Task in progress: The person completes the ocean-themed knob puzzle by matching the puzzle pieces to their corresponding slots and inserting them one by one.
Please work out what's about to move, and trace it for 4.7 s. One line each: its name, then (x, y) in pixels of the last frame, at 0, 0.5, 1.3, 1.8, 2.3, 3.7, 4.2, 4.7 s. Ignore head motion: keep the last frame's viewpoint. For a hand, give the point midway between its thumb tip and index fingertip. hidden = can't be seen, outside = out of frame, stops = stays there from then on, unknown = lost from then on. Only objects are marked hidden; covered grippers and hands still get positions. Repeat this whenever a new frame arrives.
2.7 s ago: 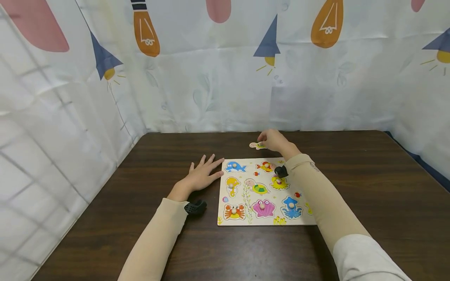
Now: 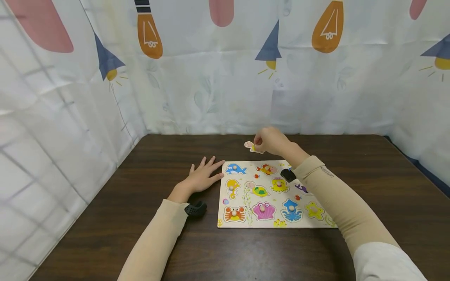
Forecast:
turtle knob puzzle piece: (254, 148) (256, 157) (261, 179) (257, 188) stops
right hand: (250, 149) (251, 160) (257, 183) (254, 191) stops

